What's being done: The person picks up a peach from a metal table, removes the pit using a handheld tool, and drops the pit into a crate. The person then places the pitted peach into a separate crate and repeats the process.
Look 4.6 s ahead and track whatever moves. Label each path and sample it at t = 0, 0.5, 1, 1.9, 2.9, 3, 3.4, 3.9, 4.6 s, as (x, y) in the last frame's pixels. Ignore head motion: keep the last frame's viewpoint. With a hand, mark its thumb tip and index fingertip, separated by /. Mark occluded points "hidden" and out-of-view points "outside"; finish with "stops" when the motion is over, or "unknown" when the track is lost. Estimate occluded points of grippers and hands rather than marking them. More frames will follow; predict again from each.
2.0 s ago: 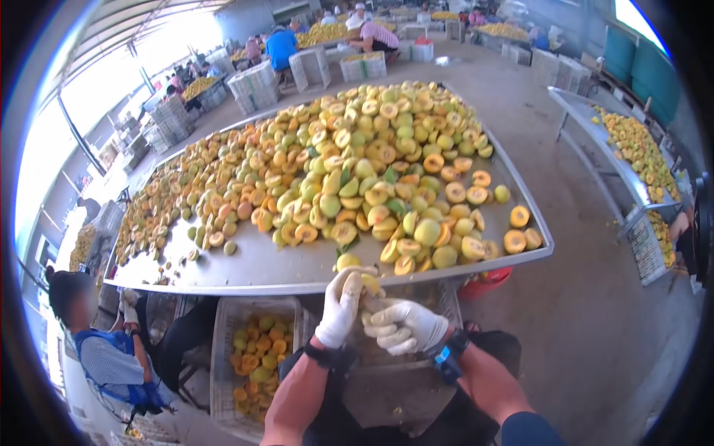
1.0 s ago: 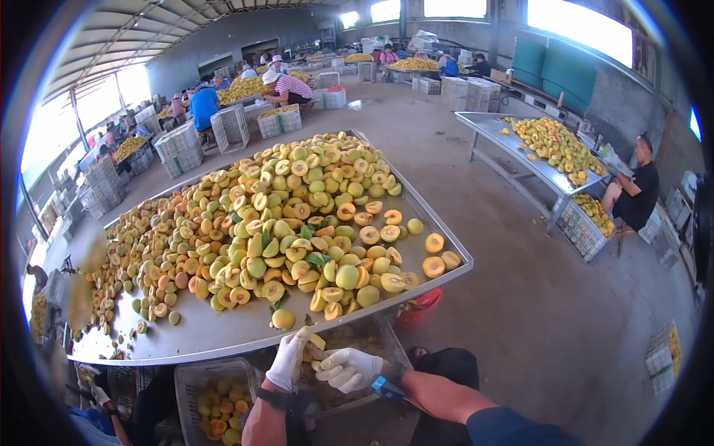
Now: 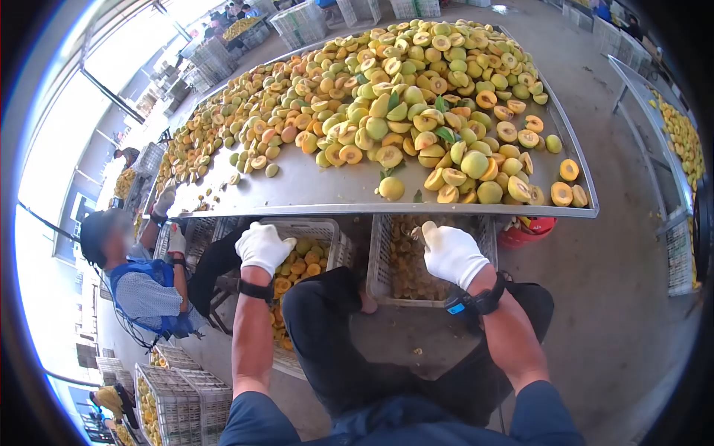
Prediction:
metal pitting tool: (418, 234) (426, 238) (426, 226) (407, 214) (399, 226) (402, 227) (401, 236) (413, 222) (399, 225)
yellow peach half: (392, 188) (389, 186) (385, 183) (399, 208) (398, 208) (402, 209) (410, 215) (410, 205) (398, 205)
left hand: (293, 242)/(270, 237) (406, 190)/(390, 179) (366, 174)/(392, 176) (386, 192)/(406, 191) (386, 188)/(399, 194) (393, 189)/(405, 197) (405, 199)/(415, 204) (392, 185)/(418, 187) (390, 196)/(407, 192)
right hand: (433, 246)/(434, 238) (433, 249)/(434, 242) (435, 243)/(441, 232) (410, 234)/(414, 212) (398, 239)/(401, 231) (399, 239)/(403, 231) (401, 254)/(398, 252) (410, 245)/(418, 245) (398, 242)/(409, 249)

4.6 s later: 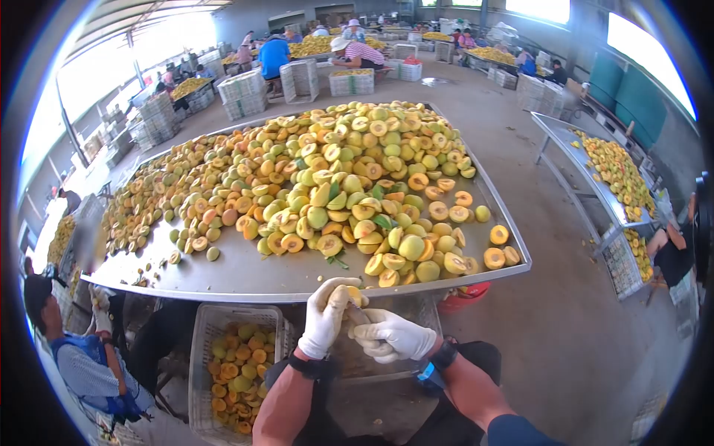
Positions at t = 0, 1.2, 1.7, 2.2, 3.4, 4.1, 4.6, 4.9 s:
metal pitting tool: (355, 314) (367, 317) (373, 317) (379, 315) (385, 309) (361, 297) (356, 296) (353, 300)
yellow peach half: (351, 297) (354, 303) (300, 323) hidden hidden hidden hidden hidden
yellow peach half: (329, 244) (329, 244) (329, 244) (329, 244) (341, 270) (340, 286) (345, 287) (345, 290)
left hand: (344, 289)/(357, 283) (344, 285)/(356, 290) (304, 304)/(304, 309) (282, 304)/(271, 307) (343, 269)/(342, 267) (318, 269)/(345, 272) (328, 272)/(355, 273) (327, 278)/(351, 278)
right hand: (356, 330)/(366, 334) (371, 331)/(364, 336) (386, 322)/(377, 302) (394, 325)/(387, 310) (399, 320)/(392, 308) (367, 316)/(371, 302) (359, 313)/(363, 300) (355, 319)/(361, 310)

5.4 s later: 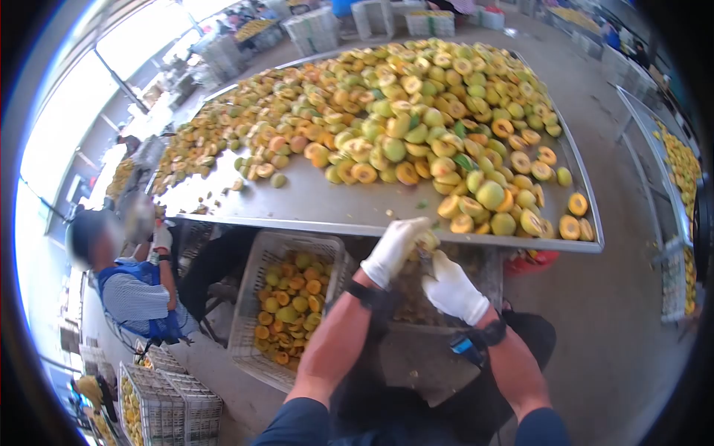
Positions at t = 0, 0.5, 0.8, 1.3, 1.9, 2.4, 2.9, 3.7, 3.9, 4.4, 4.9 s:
metal pitting tool: (427, 256) (430, 260) (422, 267) (419, 260) (416, 261) (432, 249) (451, 248) (466, 245) (479, 244) stops
yellow peach half: (425, 240) (414, 236) (412, 243) (414, 237) (417, 243) (408, 235) (394, 241) hidden hidden hidden hidden
yellow peach half: (450, 206) (450, 206) (450, 206) (450, 206) (450, 206) (450, 206) (450, 206) (450, 206) (450, 206) (446, 215) (433, 202)
left hand: (424, 224)/(433, 235) (423, 227)/(422, 216) (422, 237)/(427, 233) (418, 229)/(427, 233) (419, 230)/(430, 245) (397, 209)/(413, 222) (405, 231)/(401, 230) (434, 201)/(425, 203) (449, 200)/(444, 198) (450, 217)/(439, 214) (433, 198)/(431, 206)
right hand: (425, 276)/(429, 262) (422, 282)/(418, 268) (417, 293)/(414, 284) (418, 281)/(413, 279) (429, 274)/(418, 278) (440, 267)/(426, 265) (455, 262)/(461, 249) (475, 266)/(477, 253) (487, 262)/(490, 251) (483, 263)/(488, 253) (481, 261)/(484, 251)

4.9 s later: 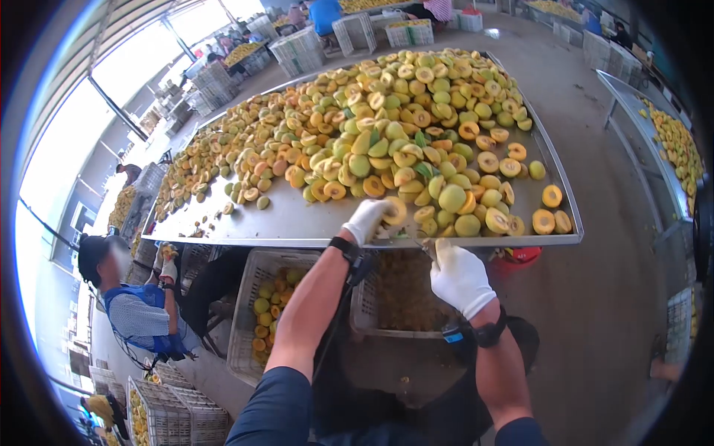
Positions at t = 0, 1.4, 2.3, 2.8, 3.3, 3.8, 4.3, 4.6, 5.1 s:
metal pitting tool: (431, 249) (383, 250) (381, 254) (377, 259) (380, 260) (382, 263) (418, 254) (449, 227) (472, 229)
yellow peach half: (393, 211) (366, 236) (377, 234) (375, 240) (382, 245) (378, 245) (335, 237) hidden hidden
left hand: (393, 207)/(393, 215) (358, 222)/(379, 214) (372, 222)/(386, 214) (364, 227)/(381, 229) (376, 229)/(393, 242) (369, 224)/(385, 235) (344, 235)/(341, 228) (263, 262)/(247, 261) (436, 228)/(412, 229)
right hand: (436, 264)/(441, 253) (384, 263)/(391, 253) (372, 272)/(375, 268) (370, 280)/(371, 274) (387, 278)/(382, 278) (392, 281)/(382, 283) (422, 271)/(428, 262) (452, 245)/(460, 238) (476, 248)/(482, 241)

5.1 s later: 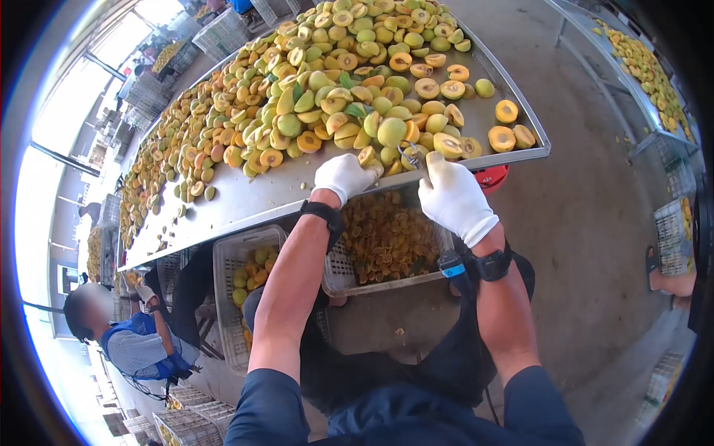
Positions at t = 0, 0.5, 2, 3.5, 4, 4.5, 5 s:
metal pitting tool: (416, 159) (406, 154) (335, 206) (336, 221) (334, 212) (335, 217) (340, 219)
yellow peach half: (373, 169) (363, 160) (318, 193) (327, 203) (320, 198) stops
left hand: (380, 168)/(356, 175) (358, 172)/(356, 157) (296, 174)/(332, 184) (318, 191)/(332, 196) (300, 178)/(328, 181) (303, 188)/(328, 199) (326, 194)/(331, 209)
right hand: (426, 179)/(432, 170) (408, 172)/(417, 168) (339, 218)/(344, 205) (338, 236)/(341, 222) (341, 225)/(343, 213) (340, 233)/(343, 219) (350, 239)/(353, 227)

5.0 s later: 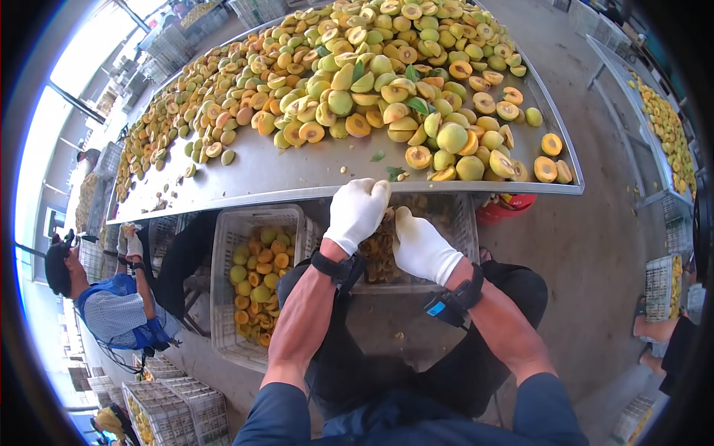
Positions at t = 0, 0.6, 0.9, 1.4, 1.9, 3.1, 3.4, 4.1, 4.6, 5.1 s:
metal pitting tool: (389, 214) (391, 213) (385, 218) (397, 211) (393, 208) (381, 267) (385, 247) (399, 281) (399, 269) (418, 258)
yellow peach half: (381, 188) (382, 180) (382, 193) (394, 179) (385, 183) (325, 179) (330, 186) (217, 269) hidden hidden
left hand: (384, 185)/(382, 201) (397, 181)/(394, 175) (379, 172)/(394, 180) (399, 169)/(404, 163) (372, 168)/(391, 185) (309, 173)/(331, 180) (316, 179)/(336, 186) (212, 270)/(195, 260) (394, 166)/(379, 169) (426, 152)/(419, 155)
right hand: (397, 236)/(400, 225) (389, 226)/(398, 216) (384, 242)/(385, 238) (390, 231)/(396, 231) (394, 222)/(397, 210) (399, 275)/(394, 267) (392, 261)/(398, 259) (413, 291)/(413, 287) (414, 278)/(411, 276) (439, 256)/(434, 253)

